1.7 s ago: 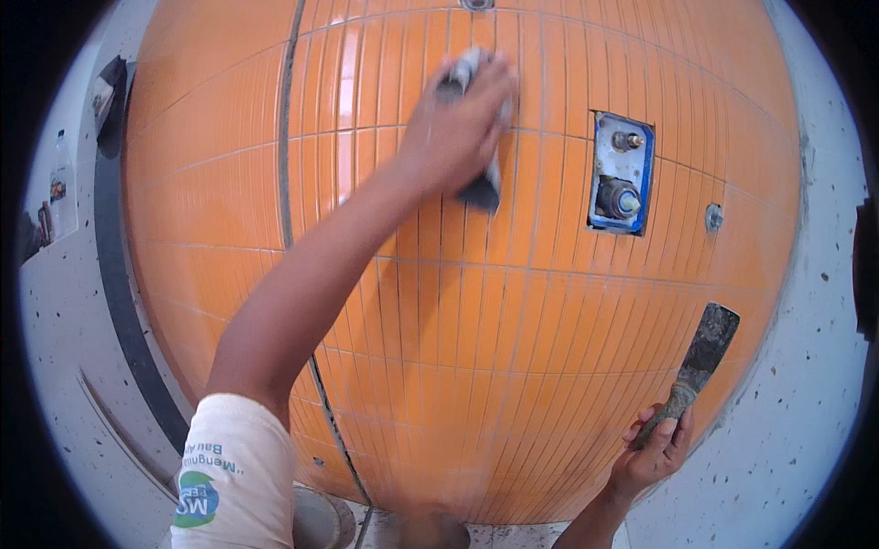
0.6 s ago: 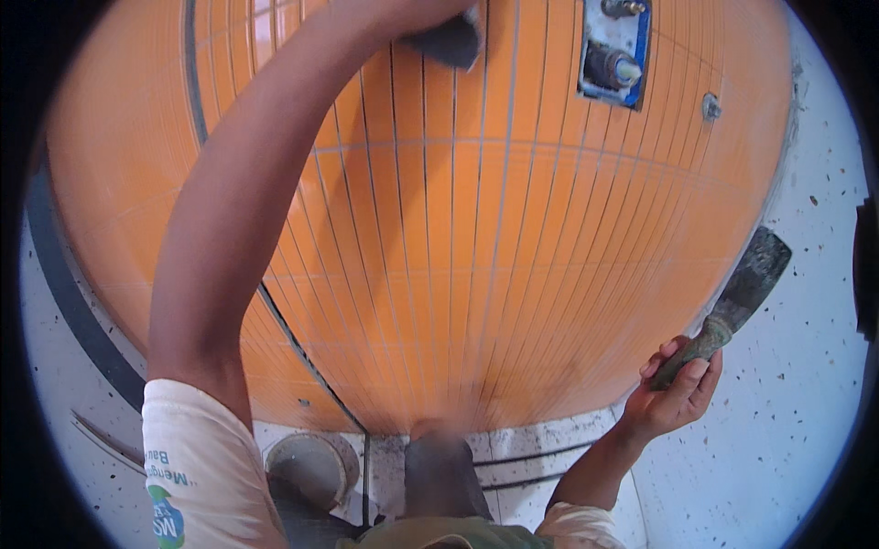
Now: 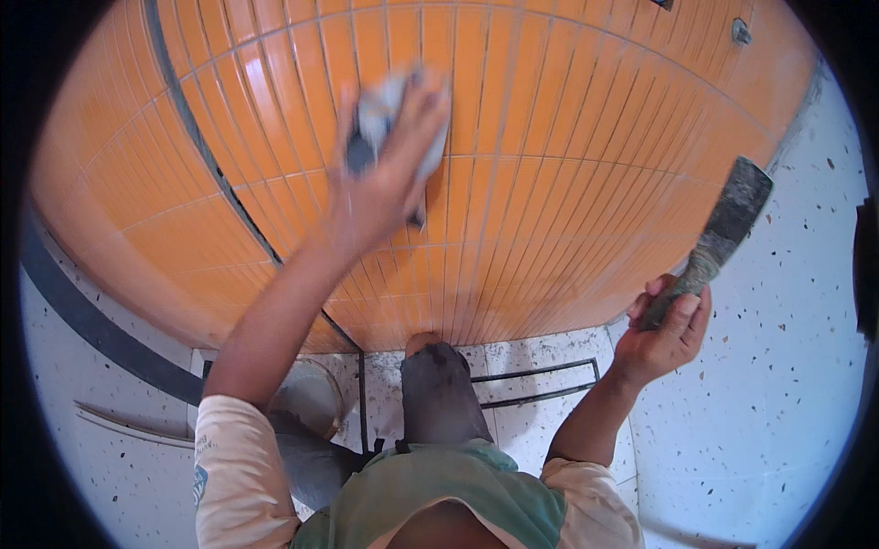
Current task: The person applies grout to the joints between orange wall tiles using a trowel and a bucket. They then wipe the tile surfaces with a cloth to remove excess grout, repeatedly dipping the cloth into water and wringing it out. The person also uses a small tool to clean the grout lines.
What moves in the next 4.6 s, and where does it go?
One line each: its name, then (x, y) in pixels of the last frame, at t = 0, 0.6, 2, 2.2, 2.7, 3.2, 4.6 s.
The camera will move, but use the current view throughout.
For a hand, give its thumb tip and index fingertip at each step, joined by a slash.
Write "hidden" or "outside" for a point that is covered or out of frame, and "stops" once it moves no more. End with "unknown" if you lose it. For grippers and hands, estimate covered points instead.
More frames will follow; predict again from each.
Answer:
gray cloth: (398, 130) (321, 168) (314, 167) (316, 168) (315, 168) (311, 167) (530, 33)
metal putty knife: (711, 247) (530, 208) (654, 129) (654, 126) (659, 131) (609, 135) (676, 197)
left hand: (416, 169)/(443, 121) (344, 185)/(354, 133) (331, 177)/(344, 132) (334, 180)/(347, 138) (328, 176)/(344, 133) (330, 181)/(338, 135) (531, 74)/(588, 30)
right hand: (691, 297)/(691, 266) (525, 265)/(550, 227) (651, 174)/(671, 152) (647, 172)/(667, 148) (659, 182)/(677, 154) (591, 181)/(619, 161) (648, 232)/(674, 212)

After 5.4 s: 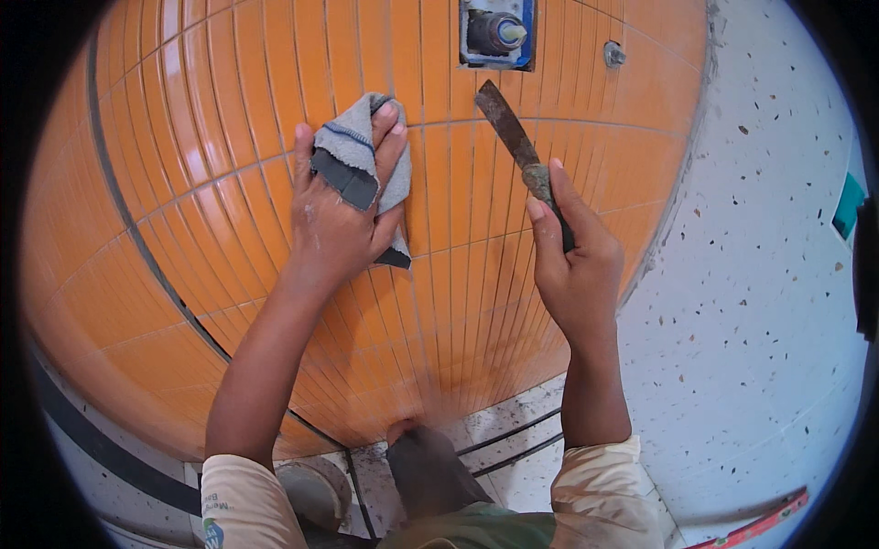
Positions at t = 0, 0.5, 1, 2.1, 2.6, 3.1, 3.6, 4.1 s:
metal putty knife: (527, 161) (534, 148) (552, 152) (591, 154) (586, 156) (588, 154) (605, 150) (620, 158)
right hand: (539, 209)/(555, 168) (553, 195)/(563, 156) (571, 193)/(581, 159) (606, 189)/(615, 160) (607, 192)/(615, 162) (604, 189)/(611, 160) (619, 184)/(626, 159) (634, 189)/(640, 163)

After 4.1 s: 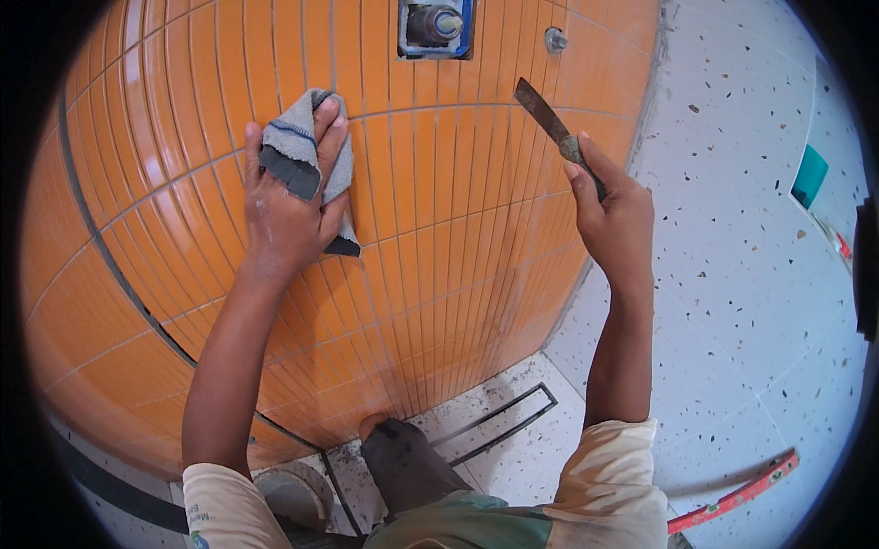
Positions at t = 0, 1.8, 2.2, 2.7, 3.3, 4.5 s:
metal putty knife: (563, 137) (585, 131) (583, 133) (500, 143) (464, 136) (450, 151)
left hand: (326, 184)/(349, 118) (325, 181)/(349, 117) (325, 180)/(347, 119) (339, 183)/(346, 119) stops
right hand: (578, 167)/(584, 141) (595, 159)/(601, 138) (597, 164)/(602, 143) (524, 185)/(529, 143) (493, 177)/(498, 137) (474, 183)/(480, 144)

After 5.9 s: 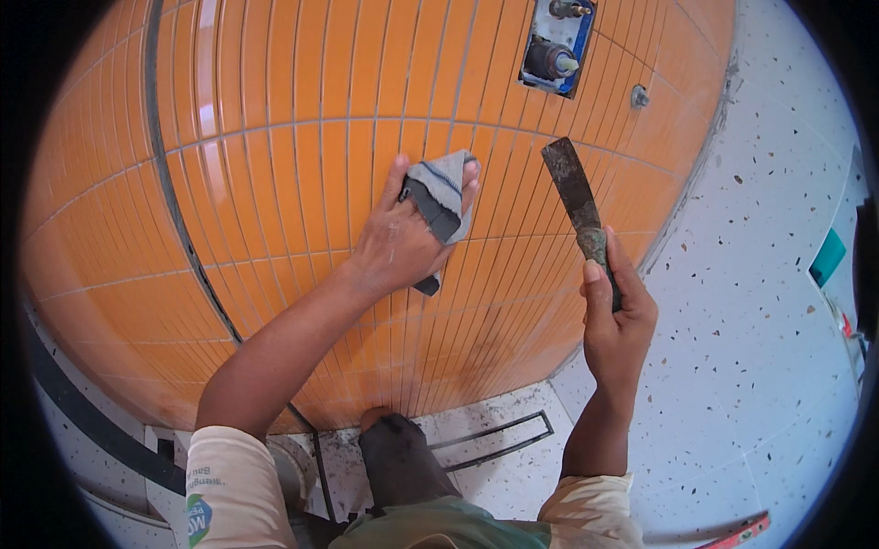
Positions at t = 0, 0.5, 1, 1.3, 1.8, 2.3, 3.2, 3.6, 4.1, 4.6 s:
gray cloth: (441, 200) (480, 163) outside (354, 219) (317, 365) (275, 237) (421, 385) (398, 423) (406, 432) (413, 375)
metal putty knife: (586, 225) (621, 246) (603, 244) (517, 271) (440, 362) (502, 401) (509, 395) (367, 417) (311, 431) (202, 408)
left hand: (448, 225)/(476, 175) (486, 196)/(507, 144) outside (349, 242)/(386, 199) (275, 347)/(275, 311) (290, 224)/(285, 180) (428, 395)/(435, 376) (382, 417)/(392, 409) (325, 429)/(328, 424) (214, 399)/(218, 391)
right hand: (593, 268)/(606, 235) (614, 291)/(627, 261) (597, 291)/(611, 260) (518, 332)/(523, 300) (441, 398)/(446, 374) (501, 413)/(496, 406) (499, 417)/(500, 408) (406, 439)/(410, 419) (410, 428)/(416, 420) (410, 372)/(421, 370)

